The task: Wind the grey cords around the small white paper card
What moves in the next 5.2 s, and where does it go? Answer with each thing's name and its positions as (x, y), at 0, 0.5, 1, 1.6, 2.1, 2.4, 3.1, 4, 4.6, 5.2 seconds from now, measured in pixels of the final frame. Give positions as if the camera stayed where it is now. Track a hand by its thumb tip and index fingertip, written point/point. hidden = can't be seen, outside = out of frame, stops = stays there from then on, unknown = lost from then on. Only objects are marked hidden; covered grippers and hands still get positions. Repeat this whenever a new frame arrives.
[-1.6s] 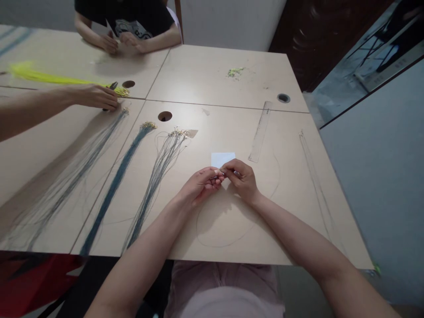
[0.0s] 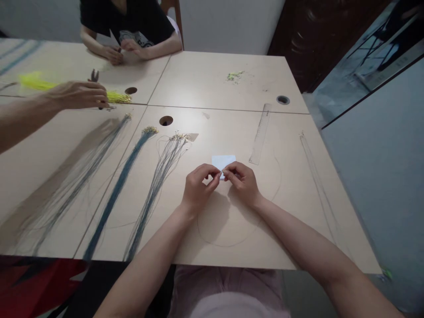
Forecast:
single thin grey cord: (231, 246) (231, 245) (231, 245) (230, 245) (231, 243) (231, 240) (229, 240) stops
right hand: (225, 173)/(224, 175) (226, 173)/(224, 175) (226, 171)/(225, 174) (225, 172)/(225, 175) (226, 170)/(225, 174) (226, 169)/(224, 172) (226, 169)/(224, 170) (229, 168)/(225, 167) (226, 170)/(222, 169) (225, 171)/(221, 169)

